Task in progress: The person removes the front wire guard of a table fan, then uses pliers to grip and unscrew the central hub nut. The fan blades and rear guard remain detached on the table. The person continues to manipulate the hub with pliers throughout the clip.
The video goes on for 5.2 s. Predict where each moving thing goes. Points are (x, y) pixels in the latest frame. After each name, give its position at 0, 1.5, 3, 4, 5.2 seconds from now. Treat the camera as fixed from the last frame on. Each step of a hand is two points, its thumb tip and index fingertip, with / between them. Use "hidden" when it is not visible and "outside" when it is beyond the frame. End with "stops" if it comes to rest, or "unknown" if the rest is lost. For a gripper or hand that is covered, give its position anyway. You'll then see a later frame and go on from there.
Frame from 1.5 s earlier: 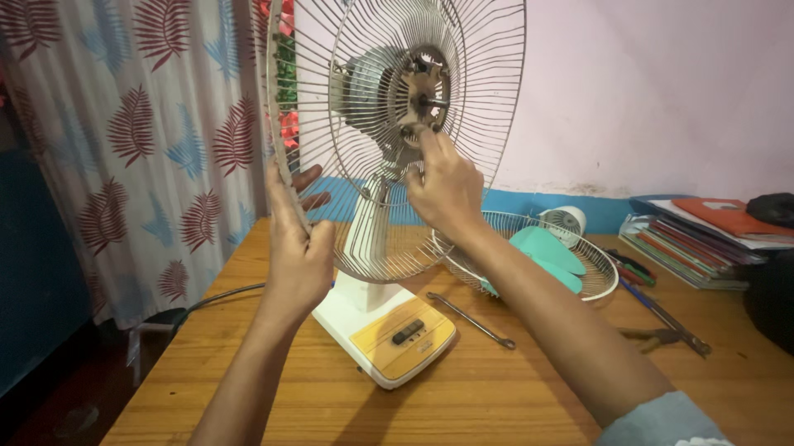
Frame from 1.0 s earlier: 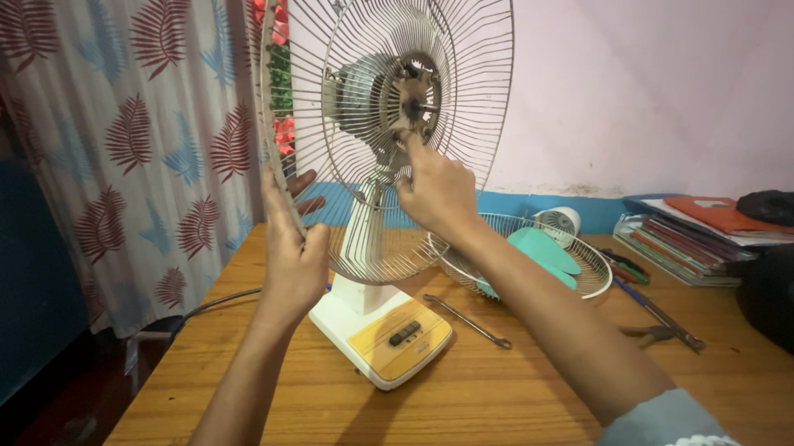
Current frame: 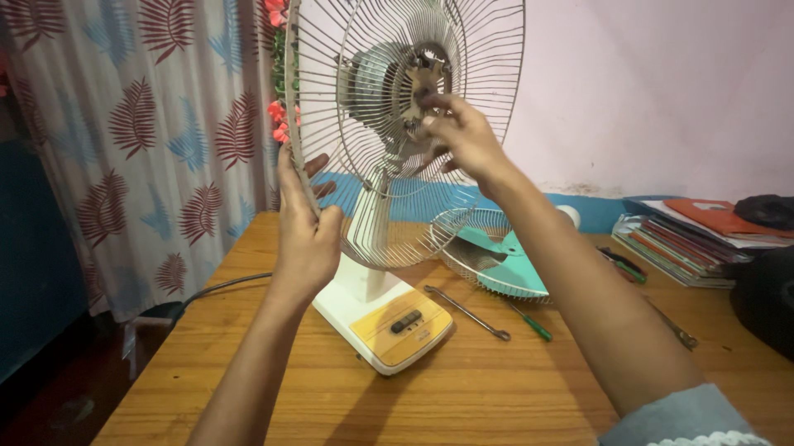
white table fan with wire guard: (395, 149) (381, 153) (394, 155) (424, 176) (435, 191)
left hand: (329, 209)/(284, 141) (327, 212)/(279, 143) (330, 210)/(285, 139) (340, 198)/(291, 139) (361, 201)/(308, 150)
right hand: (433, 127)/(427, 107) (410, 120)/(414, 119) (413, 129)/(420, 115) (419, 120)/(427, 115) unknown

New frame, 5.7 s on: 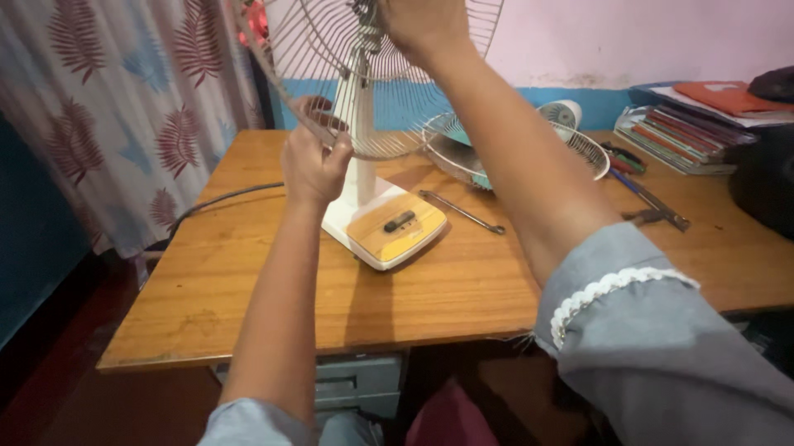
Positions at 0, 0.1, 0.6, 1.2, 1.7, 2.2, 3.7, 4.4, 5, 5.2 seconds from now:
white table fan with wire guard: (368, 43) (365, 42) (366, 45) (364, 80) (329, 45) stops
pliers with brown handles: (640, 217) (640, 217) (640, 217) (640, 217) (648, 211) (642, 213) (388, 64) outside outside outside
left hand: (346, 137)/(330, 110) (344, 134)/(333, 117) (327, 141)/(315, 113) (267, 142)/(274, 137) (465, 239)/(460, 232) (482, 259)/(478, 251) (363, 74)/(387, 81) (349, 18)/(379, 25) outside outside

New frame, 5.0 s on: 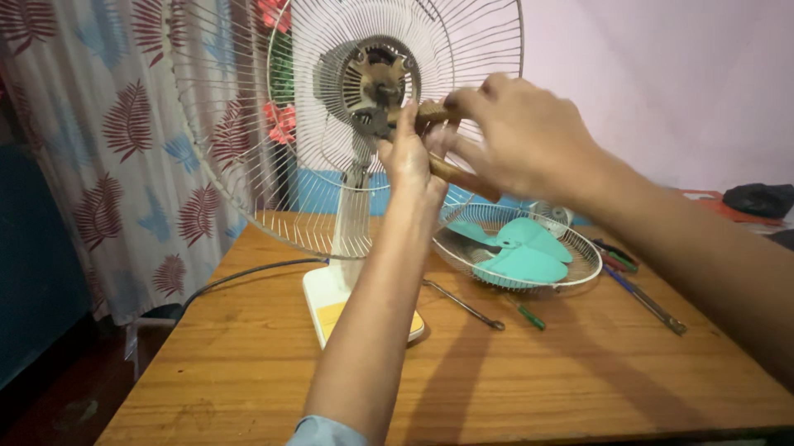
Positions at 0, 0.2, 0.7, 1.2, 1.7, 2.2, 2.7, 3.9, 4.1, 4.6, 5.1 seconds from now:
pliers with brown handles: (424, 136) (429, 131) (426, 128) (429, 130) (432, 155) (434, 134) (408, 117) (397, 123) (394, 120) (401, 119) (427, 155)
left hand: (410, 106)/(402, 107) (408, 106)/(400, 105) (418, 105)/(399, 107) (426, 109)/(428, 116) (427, 124)/(421, 130) (420, 95)/(435, 104) (406, 91)/(439, 82) (410, 93)/(429, 98) (417, 91)/(429, 101) (431, 97)/(436, 113) (427, 132)/(422, 136)
right hand: (439, 140)/(452, 100) (446, 194)/(443, 113) (467, 163)/(443, 111) (475, 200)/(468, 165) (461, 182)/(469, 178) (461, 156)/(467, 173) (455, 165)/(418, 84) (461, 141)/(443, 89) (461, 152)/(449, 95) (455, 190)/(455, 98) (452, 211)/(465, 146)

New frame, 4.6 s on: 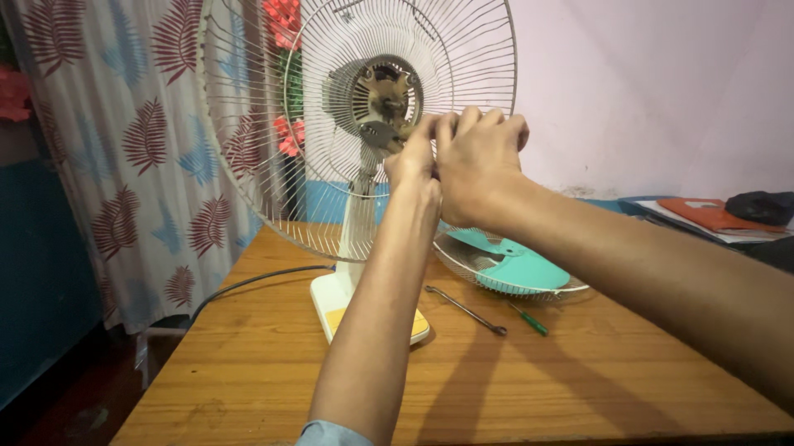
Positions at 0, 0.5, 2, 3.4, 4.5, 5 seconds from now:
pliers with brown handles: (407, 134) (431, 168) (424, 137) stops
left hand: (436, 114)/(440, 129) (431, 147)/(426, 151) (409, 133)/(425, 124) (412, 143)/(427, 137) (415, 144)/(434, 137) (423, 140)/(440, 129)
right hand: (458, 201)/(458, 115) (454, 221)/(467, 160) (483, 191)/(463, 133) (476, 193)/(459, 144) (475, 176)/(469, 139) (459, 181)/(447, 143)

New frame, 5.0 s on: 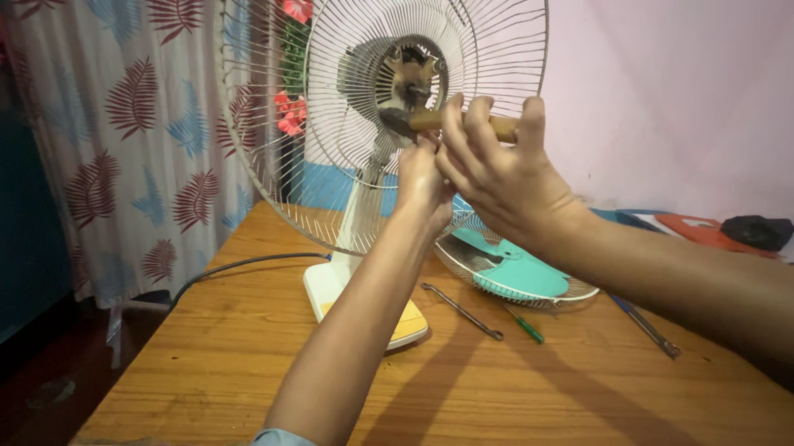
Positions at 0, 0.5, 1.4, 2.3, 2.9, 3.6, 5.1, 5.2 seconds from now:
pliers with brown handles: (437, 128) (442, 129) (446, 134) (443, 133) (433, 161) (436, 128) (440, 131) (445, 132)
left hand: (433, 129)/(451, 118) (425, 129)/(441, 122) (428, 129)/(441, 129) (423, 124)/(439, 125) (416, 142)/(419, 146) (409, 133)/(427, 133) (416, 113)/(458, 102) (420, 114)/(457, 105)
right hand: (473, 174)/(464, 132) (491, 159)/(471, 93) (502, 193)/(487, 101) (493, 186)/(499, 132) (440, 232)/(477, 180) (478, 107)/(481, 86) (495, 169)/(478, 99) (494, 171)/(476, 100)

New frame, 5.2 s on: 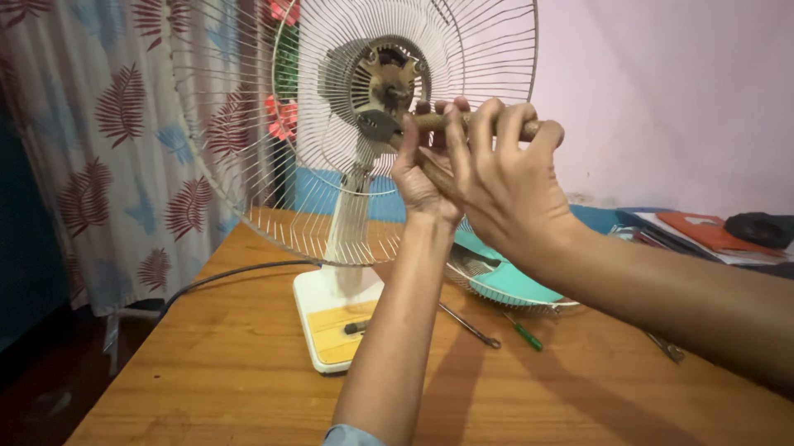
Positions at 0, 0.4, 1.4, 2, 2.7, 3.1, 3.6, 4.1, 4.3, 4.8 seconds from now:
pliers with brown handles: (428, 136) (429, 132) (425, 154) (414, 189) (479, 185) (472, 166) (468, 161) (465, 172) (475, 175) (470, 163)
left hand: (403, 117)/(441, 108) (403, 115)/(430, 110) (432, 130)/(443, 135) (434, 173)/(434, 179) (467, 159)/(485, 169) (449, 146)/(463, 151) (444, 139)/(461, 146) (443, 148)/(465, 151) (450, 147)/(479, 152) (447, 140)/(472, 145)
right hand: (479, 176)/(458, 103) (475, 164)/(455, 94) (474, 225)/(468, 137) (435, 264)/(451, 210) (500, 257)/(506, 217) (483, 214)/(516, 182) (489, 230)/(496, 164) (511, 241)/(497, 184) (512, 242)/(501, 179) (505, 234)/(494, 150)

